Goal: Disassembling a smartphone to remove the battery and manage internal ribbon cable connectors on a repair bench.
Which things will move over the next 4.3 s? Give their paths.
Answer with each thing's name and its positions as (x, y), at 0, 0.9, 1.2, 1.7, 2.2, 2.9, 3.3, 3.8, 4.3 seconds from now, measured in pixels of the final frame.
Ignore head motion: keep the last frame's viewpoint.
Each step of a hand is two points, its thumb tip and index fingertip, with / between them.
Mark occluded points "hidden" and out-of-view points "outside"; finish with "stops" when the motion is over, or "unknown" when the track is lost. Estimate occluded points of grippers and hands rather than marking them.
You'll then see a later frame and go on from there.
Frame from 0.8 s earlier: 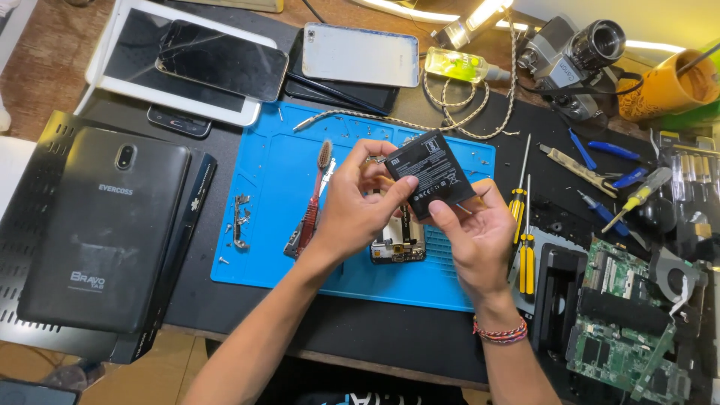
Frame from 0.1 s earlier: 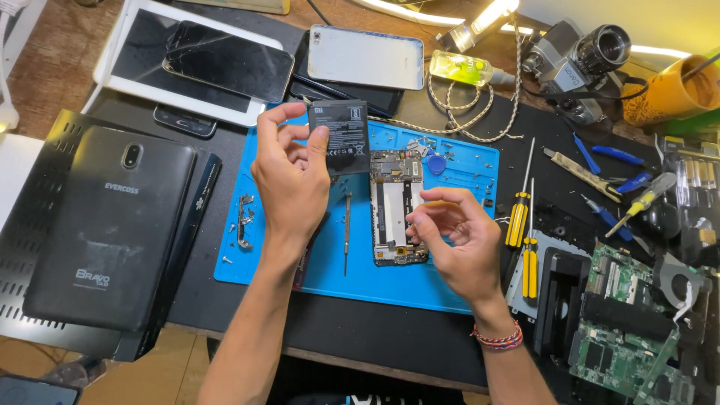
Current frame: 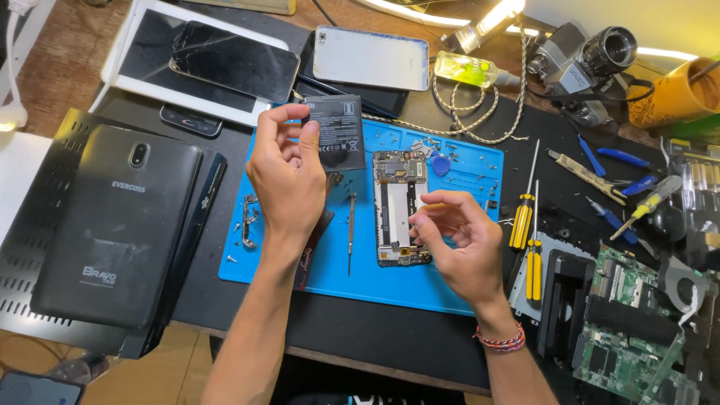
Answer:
black phone battery: (334, 133) (407, 174) (467, 182) (503, 188) (473, 213) (468, 205) stops
left hand: (308, 125)/(304, 111) (389, 162)/(381, 140) (433, 191)/(433, 158) (421, 203)/(437, 185) (415, 198)/(432, 187) (407, 192)/(422, 182) (413, 201)/(422, 190) (413, 207)/(420, 195) (413, 207)/(418, 196)
right hand: (418, 220)/(422, 198) (436, 205)/(447, 181) (490, 192)/(508, 167) (525, 202)/(549, 163) (500, 222)/(489, 185) (448, 250)/(435, 247) (434, 265)/(433, 261) (430, 263)/(429, 259) (432, 263)/(438, 263)

